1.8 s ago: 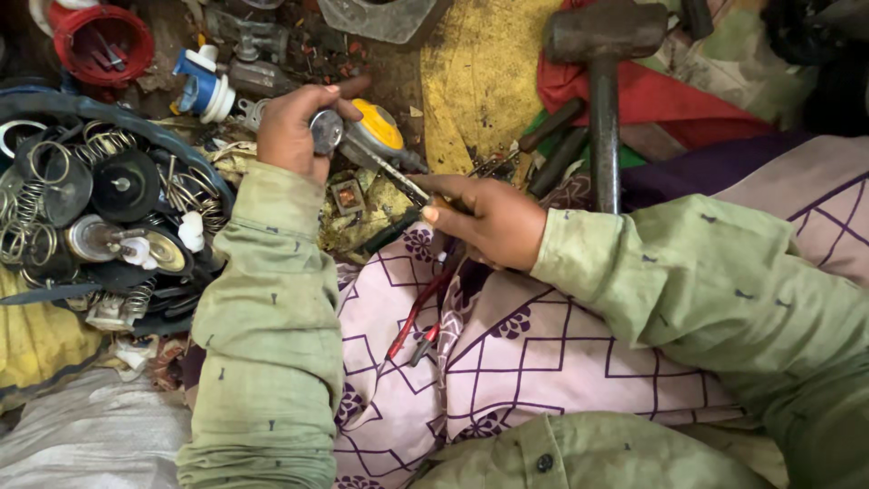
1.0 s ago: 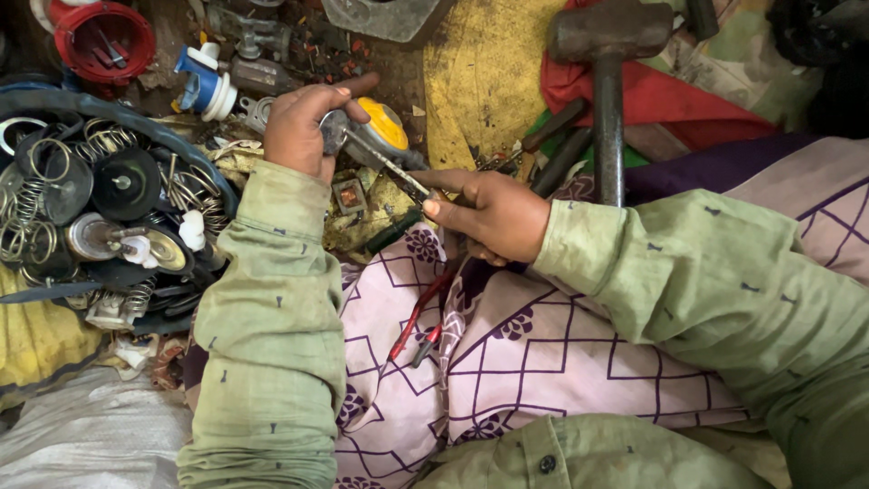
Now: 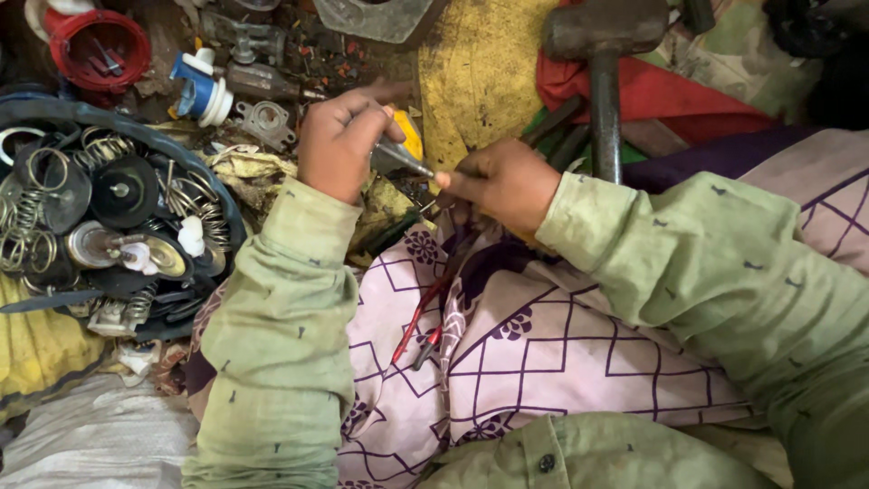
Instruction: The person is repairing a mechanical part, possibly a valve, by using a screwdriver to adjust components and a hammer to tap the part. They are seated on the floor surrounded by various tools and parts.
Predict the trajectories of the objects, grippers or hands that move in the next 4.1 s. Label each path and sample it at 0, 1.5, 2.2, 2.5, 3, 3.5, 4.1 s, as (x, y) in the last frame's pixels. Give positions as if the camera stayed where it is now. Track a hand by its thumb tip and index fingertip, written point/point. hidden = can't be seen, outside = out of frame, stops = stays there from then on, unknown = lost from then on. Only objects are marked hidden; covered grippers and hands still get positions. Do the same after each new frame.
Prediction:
yellow-capped gas regulator with gauge: (395, 144) (403, 146) (365, 142) (413, 186) (438, 194) (468, 223) (466, 226)
yellow-handled screwdriver: (437, 178) (428, 165) (524, 189) stops
left hand: (385, 112)/(395, 133) (393, 113)/(405, 137) (266, 69)/(315, 120) (297, 105)/(347, 162) (331, 126)/(385, 104) (421, 174)/(389, 139) (387, 156)/(423, 174)
right hand: (437, 188)/(455, 206) (427, 182)/(444, 163) (459, 91)/(457, 88) (434, 259)/(412, 104) (442, 240)/(415, 150) (466, 212)/(447, 225) (471, 228)/(438, 200)

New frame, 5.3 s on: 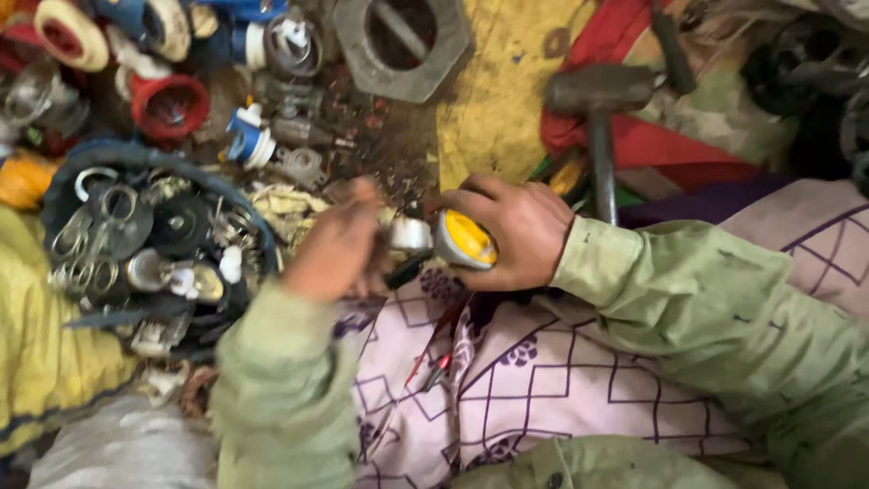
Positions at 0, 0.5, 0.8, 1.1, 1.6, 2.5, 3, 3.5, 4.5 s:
yellow-capped gas regulator with gauge: (459, 239) (462, 221) (460, 224) (461, 221) (445, 216) (303, 211) (343, 201) (441, 199) (436, 201)
left hand: (383, 186)/(397, 229) (383, 214)/(384, 154) (383, 192)/(380, 161) (404, 206)/(390, 152) (406, 221)/(396, 179) (298, 164)/(337, 147) (335, 177)/(373, 162) (388, 186)/(408, 221) (402, 210)/(392, 178)
right hand: (463, 274)/(435, 198) (465, 259)/(443, 181) (462, 259)/(440, 184) (462, 259)/(440, 180) (463, 250)/(431, 160) (450, 193)/(439, 188) (441, 278)/(427, 136) (456, 259)/(451, 165) (490, 188)/(477, 220)

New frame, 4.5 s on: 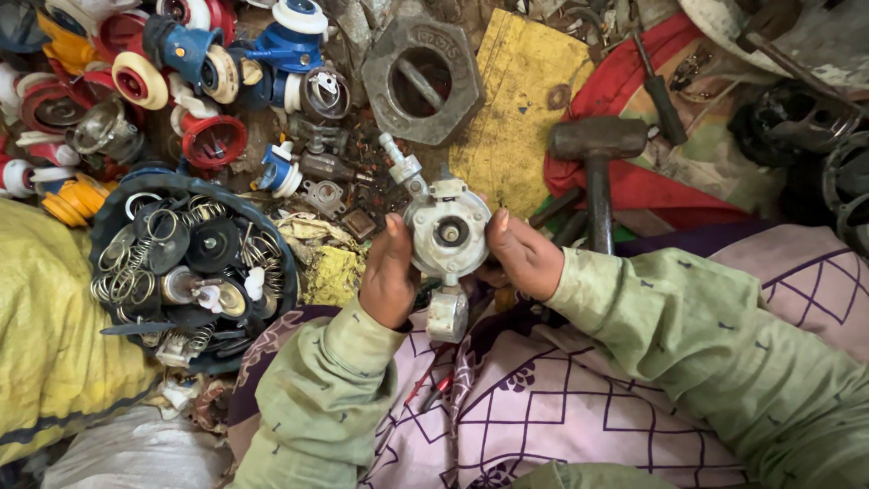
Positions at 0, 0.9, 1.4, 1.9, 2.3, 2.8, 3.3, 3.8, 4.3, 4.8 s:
yellow-capped gas regulator with gauge: (447, 234) (428, 197) (470, 171) (443, 191) (403, 135) (368, 146) (377, 157) (362, 158) (389, 176) (426, 200)
heavy metal hammer: (597, 164) (597, 164) (597, 164) (597, 164) (592, 179) (586, 167) (587, 191) (617, 165) stops
small round gauge cover: hidden hidden hidden hidden (429, 88) (431, 116) (431, 116) hidden hidden hidden
left hand: (414, 240)/(407, 211) (450, 235)/(399, 164) (433, 216)/(392, 162) (451, 238)/(413, 186) (431, 155)/(391, 152) (340, 154)/(379, 190) (332, 152)/(377, 206) (315, 157)/(364, 212) (340, 165)/(381, 231) (375, 185)/(400, 252)
right hand: (499, 224)/(486, 253) (474, 210)/(481, 200) (480, 188)/(475, 204) (521, 123)/(497, 169) (591, 137)/(606, 133) (544, 177)/(572, 172) (534, 139)/(555, 109) (442, 137)/(421, 114) (487, 77)/(451, 94) (463, 128)/(458, 144)

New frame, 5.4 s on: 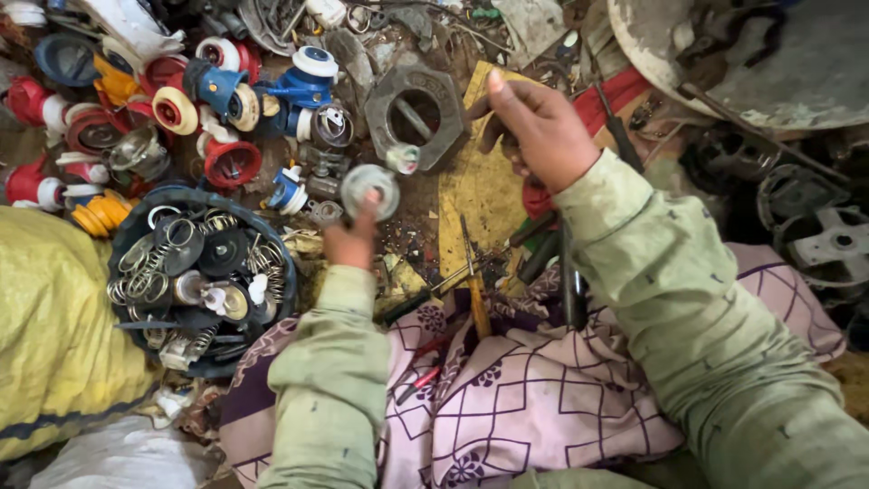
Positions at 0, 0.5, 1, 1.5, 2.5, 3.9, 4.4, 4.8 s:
yellow-capped gas regulator with gauge: (369, 192) (339, 177) (373, 189) (396, 193) (414, 202) (408, 219) (388, 189) (376, 177)
left hand: (367, 186)/(327, 206) (343, 193)/(330, 193) (381, 187)/(356, 201) (350, 184)/(381, 246) (369, 196)/(408, 253) (434, 254)/(405, 199) (399, 186)/(378, 188) (391, 167)/(364, 169)
right hand: (497, 82)/(476, 120) (483, 98)/(473, 132) (480, 99)/(476, 131) (448, 143)/(445, 115) (445, 167)/(472, 143) (454, 187)/(465, 197) (529, 62)/(505, 104) (469, 226)/(475, 207)

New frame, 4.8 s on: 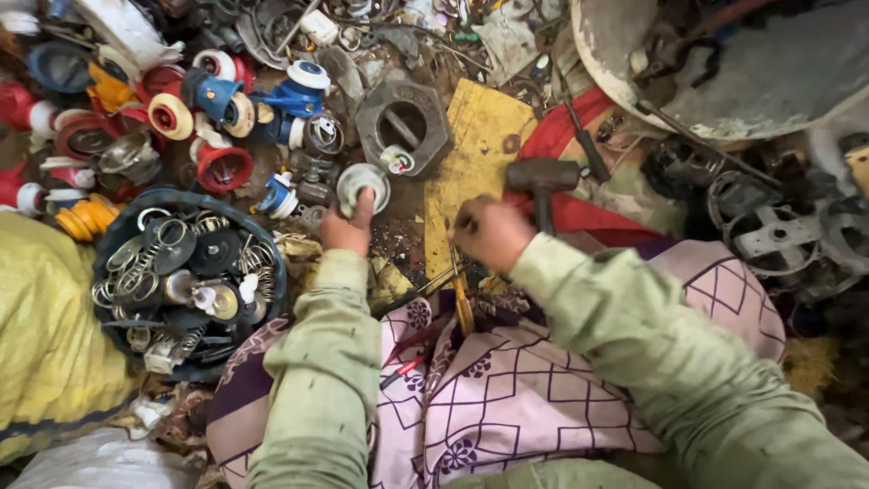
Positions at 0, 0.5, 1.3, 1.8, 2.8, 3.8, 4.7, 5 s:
yellow-capped gas regulator with gauge: (363, 189) (388, 179) (395, 183) (398, 181) (399, 194) (410, 189) (383, 181) (400, 180)
heavy metal hammer: (542, 198) (539, 214) (424, 187) (416, 180) (402, 183) (411, 172) (441, 173) (450, 156)
left hand: (377, 179)/(351, 181) (406, 184)/(391, 180) (429, 200)/(391, 188) (430, 196)/(391, 183) (414, 211)/(422, 211) (423, 204)/(425, 215) (395, 185)/(406, 197) (419, 195)/(370, 180)
right hand: (452, 235)/(458, 218) (513, 206)/(521, 201) (471, 216)/(474, 156) (483, 205)/(481, 172) (436, 206)/(443, 164) (491, 209)/(486, 184) (475, 202)/(485, 170) (505, 189)/(506, 184)

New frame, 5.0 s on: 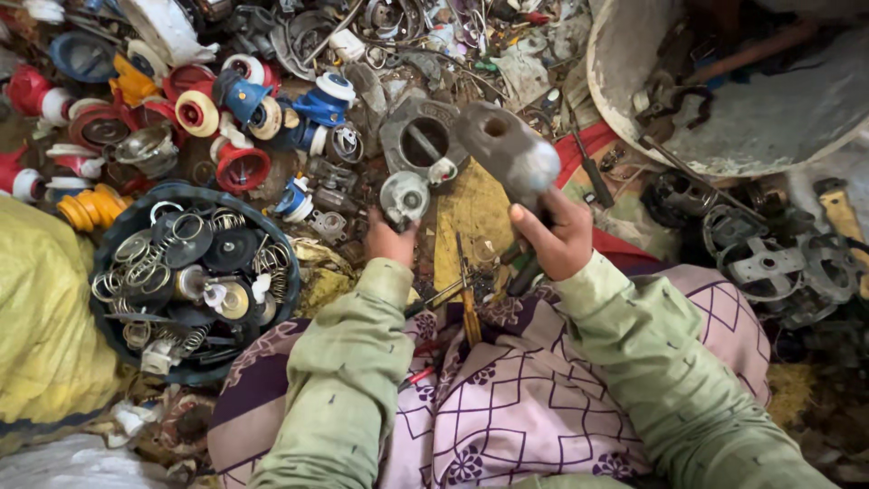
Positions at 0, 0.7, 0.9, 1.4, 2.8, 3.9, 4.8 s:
yellow-capped gas regulator with gauge: (405, 196) (408, 207) (411, 206) (404, 217) stops
heavy metal hammer: (509, 160) (479, 183) (493, 169) (437, 182) (444, 185) (469, 171) (480, 164)
left hand: (422, 211)/(374, 193) (427, 228)/(389, 194) (433, 229)/(406, 197) (425, 248)/(414, 218) (385, 228)/(377, 221) (413, 256)/(399, 249) (403, 244)/(384, 235)
right hand: (514, 208)/(514, 204) (496, 229)/(497, 204) (505, 220)/(508, 214) (449, 217)/(458, 189) (464, 226)/(469, 207) (476, 211)/(487, 213) (489, 198)/(497, 223)

